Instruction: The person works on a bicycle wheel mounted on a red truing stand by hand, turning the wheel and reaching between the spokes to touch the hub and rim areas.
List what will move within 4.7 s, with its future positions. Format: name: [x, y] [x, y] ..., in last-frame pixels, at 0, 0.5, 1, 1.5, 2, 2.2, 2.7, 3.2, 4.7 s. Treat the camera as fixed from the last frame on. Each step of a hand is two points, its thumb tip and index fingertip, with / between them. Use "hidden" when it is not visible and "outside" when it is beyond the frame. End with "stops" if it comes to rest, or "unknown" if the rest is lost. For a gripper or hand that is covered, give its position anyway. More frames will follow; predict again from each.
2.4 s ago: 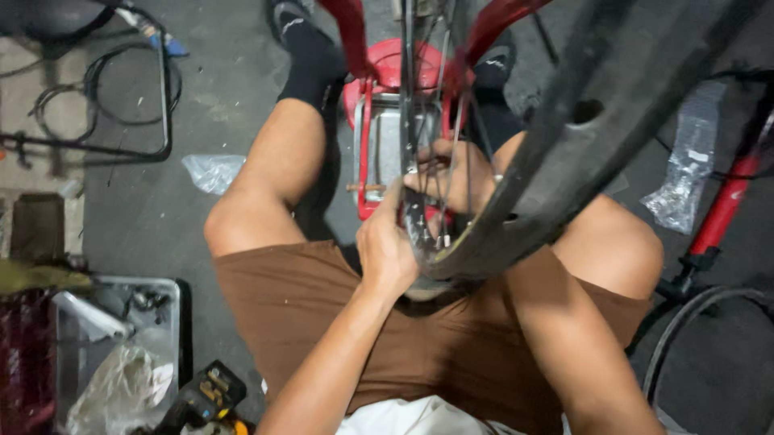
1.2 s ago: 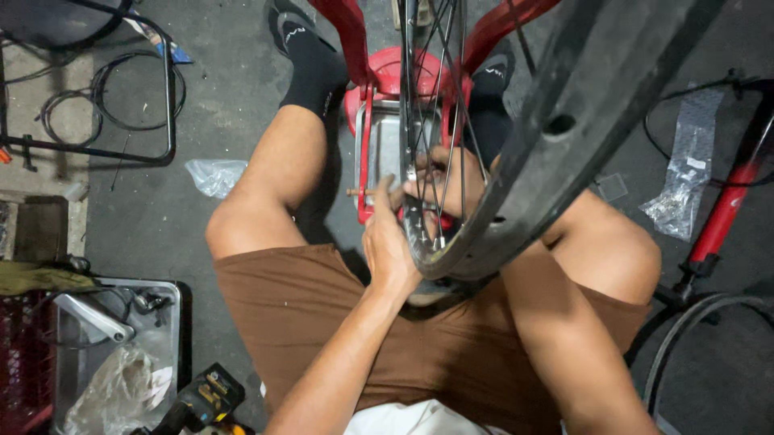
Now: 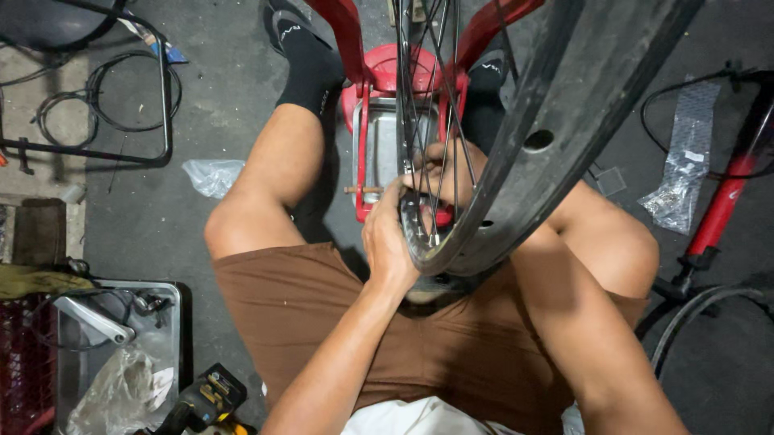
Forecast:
black spoked bicycle wheel: [522, 139] [560, 139] [551, 144] [535, 143] [500, 139] [482, 138] [490, 141] [524, 149] [540, 147]
small silver spoke wrench: [410, 170] [416, 177] [414, 177] [415, 167] [445, 157] [439, 160] [424, 168] [408, 175] [412, 176]
left hand: [426, 209]/[403, 176] [429, 220]/[407, 174] [431, 221]/[407, 172] [441, 217]/[398, 162] [432, 227]/[394, 155] [433, 234]/[404, 169] [430, 220]/[406, 166] [433, 220]/[393, 172] [437, 227]/[392, 173]
right hand: [414, 184]/[421, 175] [429, 176]/[418, 160] [415, 178]/[411, 173] [414, 181]/[413, 160] [448, 172]/[443, 149] [459, 176]/[451, 153] [436, 179]/[429, 155] [418, 185]/[408, 165] [419, 173]/[409, 151]

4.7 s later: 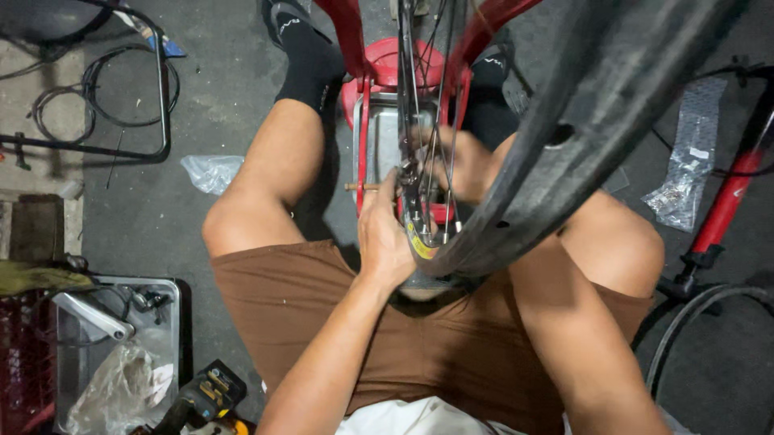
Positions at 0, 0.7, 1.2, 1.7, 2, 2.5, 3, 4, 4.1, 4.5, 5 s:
black spoked bicycle wheel: [538, 139] [533, 139] [531, 136] [511, 138] [521, 133] [531, 127] [534, 131] [491, 126] [486, 125] [489, 125] [482, 127]
left hand: [434, 222]/[388, 168] [421, 216]/[396, 171] [427, 224]/[403, 170] [420, 217]/[384, 168] [425, 217]/[399, 173] [430, 221]/[401, 157] [434, 220]/[399, 174] [411, 149]/[397, 87] [408, 144]/[395, 82] [409, 146]/[396, 85] [404, 134]/[378, 89]
right hand: [415, 167]/[405, 144] [413, 164]/[408, 155] [412, 165]/[402, 150] [408, 169]/[400, 165] [414, 171]/[410, 158] [416, 171]/[404, 162] [403, 161]/[397, 158] [462, 176]/[451, 172] [459, 182]/[449, 178] [463, 176]/[450, 166] [459, 179]/[453, 164]

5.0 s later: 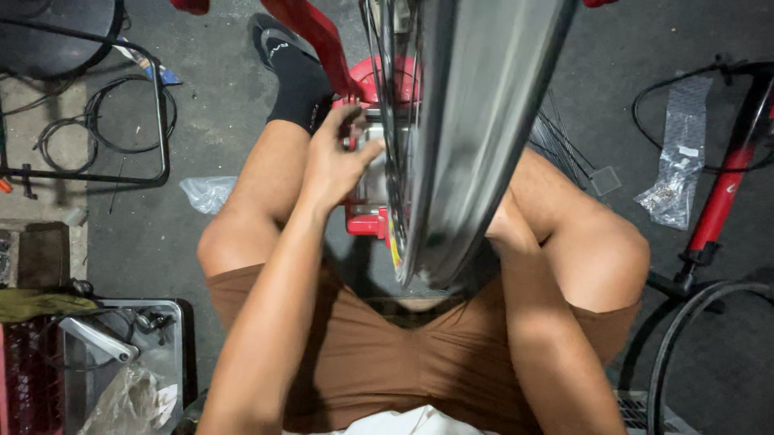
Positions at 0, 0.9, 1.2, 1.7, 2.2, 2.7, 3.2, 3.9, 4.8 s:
black spoked bicycle wheel: [466, 139] [447, 133] [477, 151] [554, 165] [552, 162] [540, 147] [534, 143] [508, 155] [529, 151]
small silver spoke wrench: hidden hidden [407, 187] [413, 182] [405, 188] [404, 184] [401, 189] [421, 170] [402, 189]
left hand: [391, 148]/[365, 107] [382, 161]/[382, 137] [417, 253]/[390, 191] [428, 225]/[390, 181] [429, 231]/[375, 175] [417, 237]/[392, 196] [418, 238]/[385, 195] [420, 232]/[384, 190] [417, 228]/[383, 191]
right hand: [447, 190]/[442, 175] [423, 188]/[422, 169] [414, 193]/[415, 173] [411, 191]/[416, 173] [402, 193]/[392, 183] [397, 188]/[401, 188] [407, 181]/[398, 174] [420, 186]/[421, 168] [401, 201]/[401, 181]

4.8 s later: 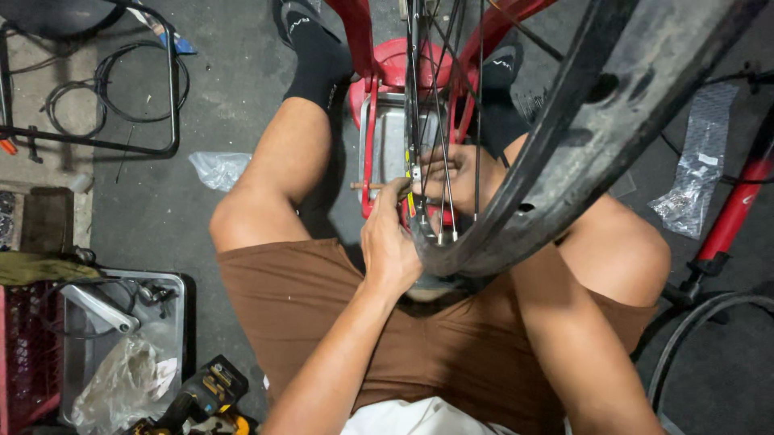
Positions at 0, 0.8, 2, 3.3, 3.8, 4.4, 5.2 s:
black spoked bicycle wheel: [556, 139] [548, 139] [547, 136] [454, 127] [398, 125] [338, 118] [461, 129]
small silver spoke wrench: [417, 175] [416, 184] [414, 177] hidden hidden [413, 163] [404, 167]
left hand: [435, 215]/[401, 175] [431, 222]/[411, 187] [426, 222]/[405, 182] [392, 133]/[393, 119] [396, 173]/[396, 145] [374, 202]/[384, 186] [441, 204]/[396, 147]
right hand: [416, 187]/[417, 166] [425, 175]/[412, 174] [423, 169]/[420, 159] [456, 186]/[450, 171] [440, 183]/[443, 150] [410, 180]/[406, 153] [433, 158]/[412, 156]

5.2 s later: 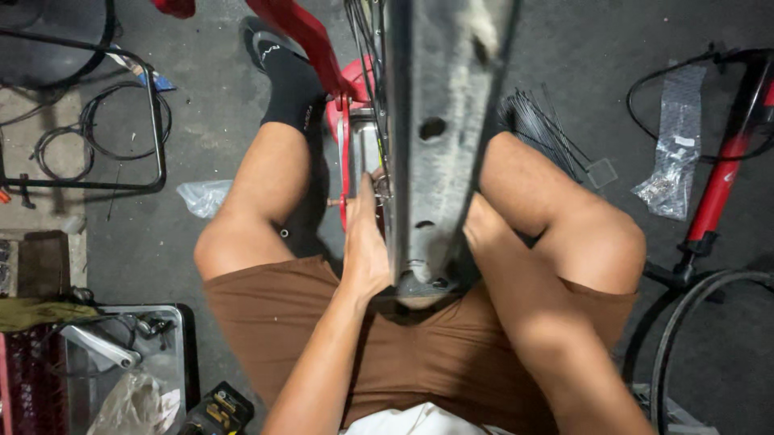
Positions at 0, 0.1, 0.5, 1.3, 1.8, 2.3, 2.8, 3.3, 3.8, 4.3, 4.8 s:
black spoked bicycle wheel: [435, 139] [464, 138] [528, 136] [532, 129] [460, 135] [372, 126] [323, 117] [319, 112] [439, 128] [514, 126] [517, 124]
small silver spoke wrench: [390, 178] [389, 178] [406, 177] [406, 181] [412, 174] [417, 167] [422, 159] [422, 158] [417, 167] [412, 174] [410, 181]
left hand: [421, 213]/[374, 160] [374, 178]/[405, 171] [415, 221]/[389, 182] [416, 224]/[392, 184] [387, 202]/[377, 159] [382, 136]/[382, 113] [369, 136]/[370, 112] [359, 135]/[359, 108] [421, 231]/[410, 188] [437, 212]/[398, 175] [439, 217]/[388, 161]
right hand: [418, 168]/[398, 167] [424, 171]/[408, 165] [416, 170]/[413, 170] [413, 172]/[414, 172] [416, 149]/[413, 135] [424, 174]/[423, 154] [418, 171]/[423, 156] [419, 174]/[418, 152] [414, 180]/[412, 159] [406, 187]/[416, 174] [415, 184]/[412, 167]

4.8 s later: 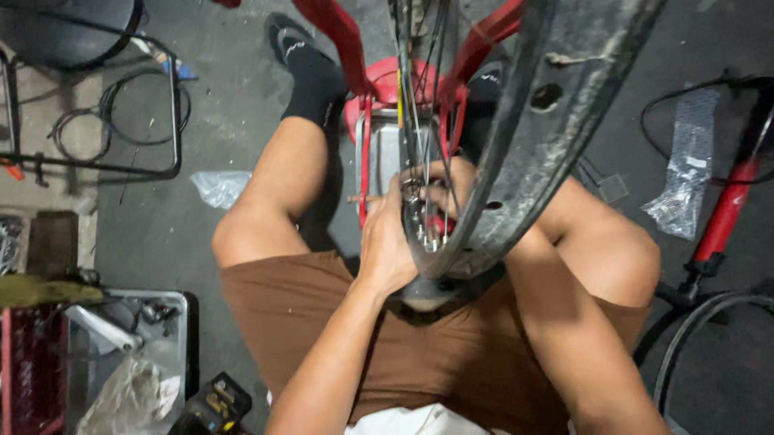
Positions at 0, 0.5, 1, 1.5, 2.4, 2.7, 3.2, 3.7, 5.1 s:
black spoked bicycle wheel: [520, 139] [525, 142] [531, 138] [494, 139] [404, 133] [359, 129] [346, 129] [448, 142] [538, 135]
small silver spoke wrench: [412, 188] [417, 186] [417, 188] [407, 190] [430, 175] [439, 169] [417, 173] hidden [417, 180]
left hand: [439, 225]/[392, 168] [439, 226]/[405, 187] [439, 227]/[411, 190] [439, 221]/[389, 166] [359, 187]/[368, 174] [396, 202]/[389, 168] [381, 216]/[391, 201] [415, 233]/[390, 182] [433, 224]/[401, 180]
right hand: [417, 192]/[415, 174] [409, 192]/[419, 179] [426, 188]/[419, 174] [421, 198]/[413, 178] [435, 185]/[439, 177] [433, 184]/[443, 178] [414, 188]/[417, 166] [407, 184]/[406, 175] [416, 193]/[413, 185]

